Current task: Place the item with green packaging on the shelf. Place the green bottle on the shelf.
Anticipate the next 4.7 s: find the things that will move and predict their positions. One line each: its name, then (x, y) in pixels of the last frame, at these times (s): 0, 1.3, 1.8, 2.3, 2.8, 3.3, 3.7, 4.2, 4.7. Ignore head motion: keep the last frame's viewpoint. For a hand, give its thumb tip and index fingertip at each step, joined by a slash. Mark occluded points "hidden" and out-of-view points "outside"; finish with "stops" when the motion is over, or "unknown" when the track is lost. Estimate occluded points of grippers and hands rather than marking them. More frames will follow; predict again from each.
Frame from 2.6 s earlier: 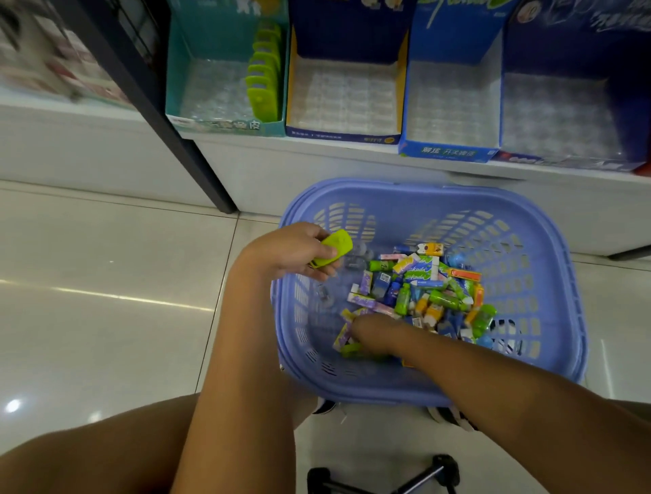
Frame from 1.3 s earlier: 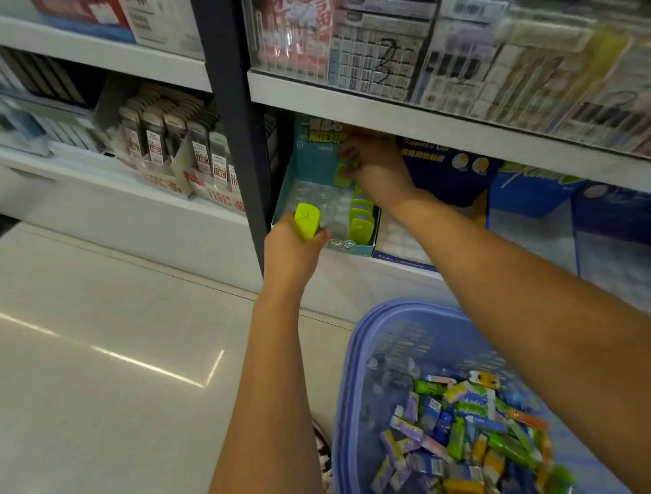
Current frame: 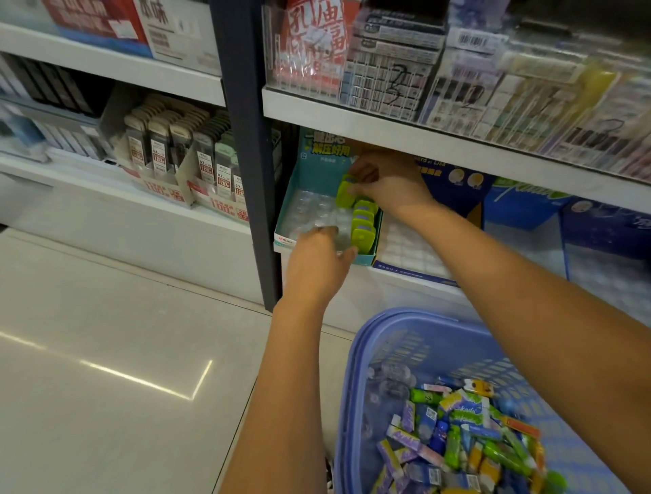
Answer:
small green bottle: (503, 455) (503, 455) (503, 455) (488, 441) (556, 401) (543, 336) (587, 313) (601, 239) (566, 236)
small green bottle: (454, 446) (454, 446) (454, 446) (451, 436) (471, 389) (480, 326) (521, 310) (608, 318) (585, 321)
left hand: (353, 245)/(336, 225) (350, 248)/(342, 229) (451, 428)/(441, 437) (454, 448)/(436, 440) (488, 387)/(496, 400) (527, 354)/(521, 342) (564, 325)/(558, 323) (631, 326)/(621, 302) (615, 329)/(599, 316)
right hand: (348, 191)/(349, 175) (353, 192)/(359, 164) (496, 396)/(491, 397) (501, 448)/(522, 460) (567, 410)/(551, 385) (570, 339)/(552, 324) (604, 308)/(594, 301) (618, 231)/(611, 231) (573, 228)/(564, 223)

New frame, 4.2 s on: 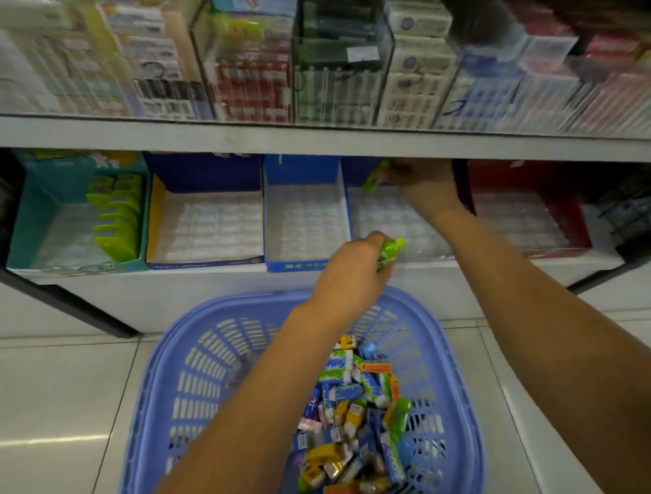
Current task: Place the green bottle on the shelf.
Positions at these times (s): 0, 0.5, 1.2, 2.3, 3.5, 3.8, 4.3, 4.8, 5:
small green bottle: (375, 177) (355, 182) stops
small green bottle: (389, 253) (378, 260) (376, 236) (372, 181) stops
small green bottle: hidden hidden hidden hidden (294, 370) (293, 371) (319, 342) (375, 241) (397, 180)
small green bottle: hidden hidden hidden hidden (248, 372) (244, 370) (281, 352) (336, 267) (344, 248)
left hand: (391, 256)/(387, 236) (388, 263)/(379, 253) (402, 236)/(389, 245) (393, 280)/(393, 265) (266, 391)/(263, 389) (257, 369)/(255, 389) (301, 349)/(303, 357) (359, 265)/(368, 268) (356, 229)/(368, 253)
right hand: (384, 167)/(386, 167) (356, 173)/(355, 169) (383, 230)/(375, 217) (384, 184)/(385, 187) (307, 359)/(298, 356) (315, 363)/(307, 353) (303, 355)/(300, 351) (385, 240)/(383, 228) (404, 176)/(403, 175)

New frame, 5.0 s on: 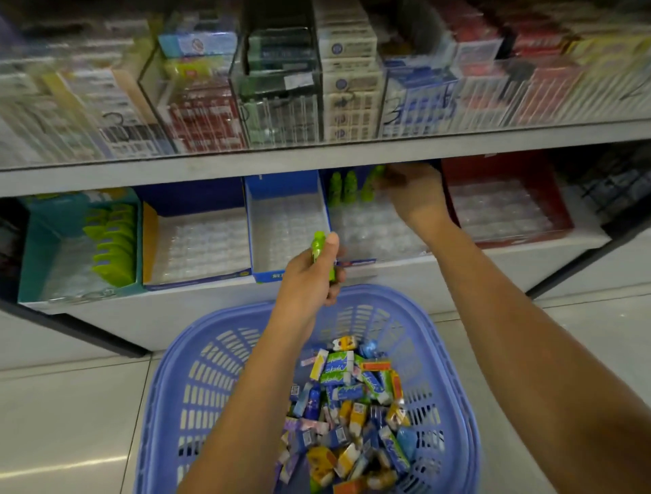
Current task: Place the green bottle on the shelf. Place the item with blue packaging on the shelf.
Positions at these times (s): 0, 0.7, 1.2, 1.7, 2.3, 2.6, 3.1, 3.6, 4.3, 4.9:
small green bottle: (322, 254) (331, 252) (344, 239) (343, 195) (339, 201) stops
blue and green Kada eraser: hidden hidden hidden hidden hidden hidden (366, 378) (365, 344) (252, 194) (259, 187)
blue and green Kada eraser: hidden hidden hidden hidden hidden hidden hidden hidden (194, 278) (218, 258)
left hand: (330, 235)/(346, 256) (329, 256)/(344, 254) (342, 252)/(342, 242) (365, 281)/(364, 246) (361, 294)/(361, 272) (332, 392)/(336, 372) (322, 396)/(332, 366) (330, 376)/(333, 361) (178, 264)/(180, 277) (191, 257)/(217, 257)
right hand: (376, 179)/(377, 177) (374, 183)/(370, 184) (355, 214)/(347, 204) (346, 194)/(345, 183) (342, 205)/(348, 183) (354, 364)/(368, 364) (361, 389)/(376, 386) (351, 357)/(362, 347) (256, 192)/(257, 189) (259, 178)/(266, 174)

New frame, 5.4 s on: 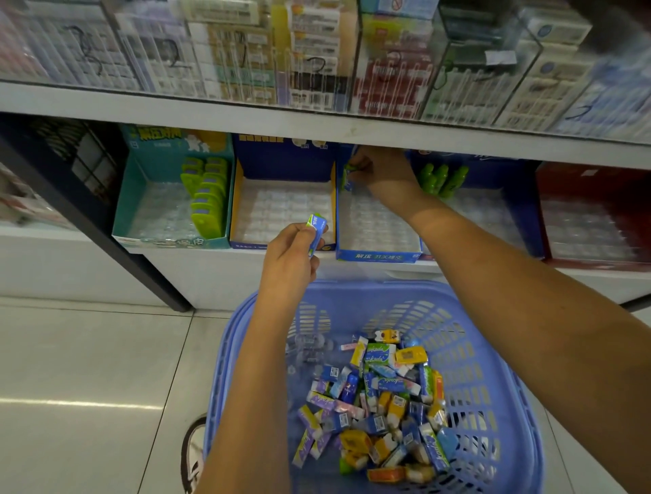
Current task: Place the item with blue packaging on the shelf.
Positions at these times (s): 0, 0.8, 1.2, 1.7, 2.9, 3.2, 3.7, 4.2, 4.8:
blue and green Kada eraser: (315, 233) (365, 219) (379, 162) (353, 158) stops
blue and green Kada eraser: hidden (437, 447) (437, 447) (437, 447) (437, 447) (437, 447) (435, 448) (400, 362) (393, 189)
blue and green Kada eraser: hidden hidden hidden hidden hidden hidden hidden (372, 352) (345, 236)
left hand: (308, 230)/(327, 232) (362, 224)/(361, 212) (392, 260)/(381, 227) (389, 269)/(382, 225) (360, 432)/(363, 420) (363, 440)/(363, 424) (381, 399)/(375, 411) (404, 364)/(377, 383) (368, 224)/(370, 245)
right hand: (353, 173)/(351, 167) (376, 217)/(374, 209) (390, 149)/(397, 145) (359, 153)/(365, 147) (413, 396)/(420, 402) (401, 391)/(390, 370) (426, 430)/(435, 416) (401, 374)/(397, 365) (405, 181)/(405, 174)

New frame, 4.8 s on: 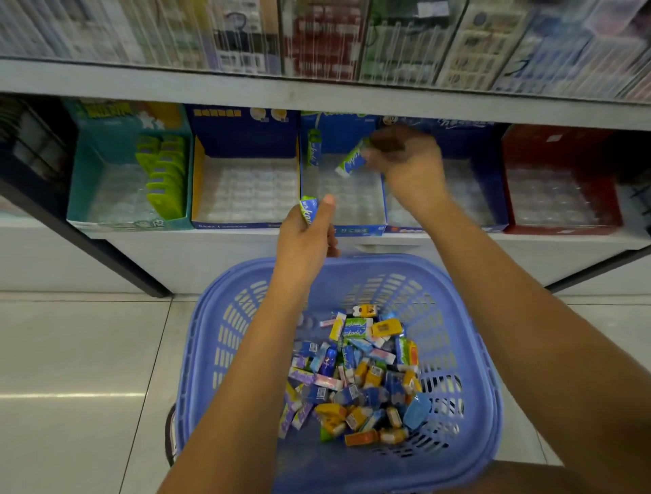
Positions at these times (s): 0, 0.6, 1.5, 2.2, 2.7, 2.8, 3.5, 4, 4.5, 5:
blue and green Kada eraser: (353, 160) (327, 142) (328, 137) stops
blue and green Kada eraser: (308, 211) (317, 230) (335, 156) (330, 153) stops
clear-capped eraser in dark blue sleeve: hidden hidden hidden hidden hidden hidden hidden (347, 222) (285, 150) (271, 153)
clear-capped eraser in dark blue sleeve: hidden hidden hidden hidden hidden hidden (367, 397) (304, 253) (238, 206) (238, 200)
left hand: (327, 197)/(332, 217) (318, 222)/(333, 218) (346, 239)/(341, 209) (345, 242)/(340, 208) (349, 362)/(350, 368) (362, 390)/(362, 386) (364, 402)/(357, 396) (301, 255)/(305, 257) (234, 204)/(238, 204) (232, 199)/(237, 195)
right hand: (366, 151)/(366, 144) (330, 131)/(331, 127) (345, 140)/(341, 135) (333, 149)/(329, 141) (382, 352)/(384, 354) (401, 369)/(397, 368) (389, 353)/(384, 340) (341, 224)/(345, 204) (290, 142)/(288, 135) (262, 148)/(265, 142)

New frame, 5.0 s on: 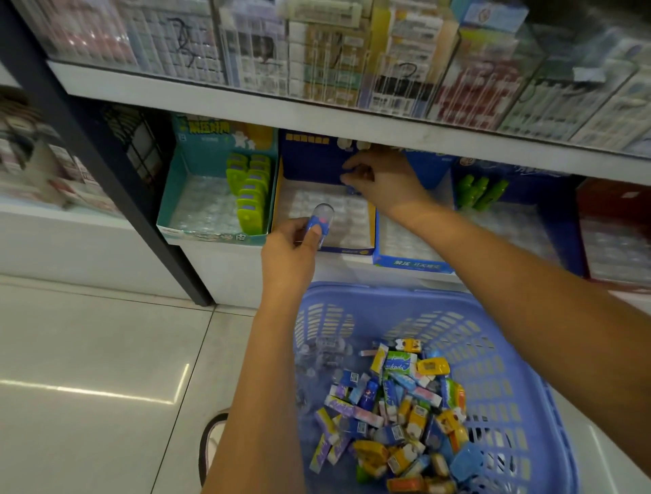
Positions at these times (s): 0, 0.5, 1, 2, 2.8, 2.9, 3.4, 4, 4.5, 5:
clear-capped eraser in dark blue sleeve: (319, 223) (345, 178) (336, 180) (336, 181) (336, 181) (336, 181) (336, 181) (336, 181) (336, 181) hidden
clear-capped eraser in dark blue sleeve: hidden hidden hidden hidden (425, 351) (424, 304) (361, 192) (361, 196) (361, 199) hidden
clear-capped eraser in dark blue sleeve: hidden hidden hidden hidden (367, 344) (364, 314) (315, 255) (331, 256) (353, 182) (339, 186)
left hand: (315, 222)/(317, 218) (330, 228)/(324, 207) (337, 254)/(337, 234) (401, 448)/(391, 422) (375, 324)/(378, 341) (371, 300)/(371, 308) (335, 252)/(324, 253) (345, 254)/(325, 258) (352, 258)/(341, 230) (350, 263)/(338, 231)
right hand: (346, 176)/(345, 170) (346, 160)/(343, 157) (337, 168)/(336, 165) (430, 404)/(424, 404) (424, 365)/(417, 340) (418, 311)/(418, 293) (365, 184)/(362, 171) (332, 219)/(326, 208) (358, 177)/(360, 168) (343, 180)/(350, 176)

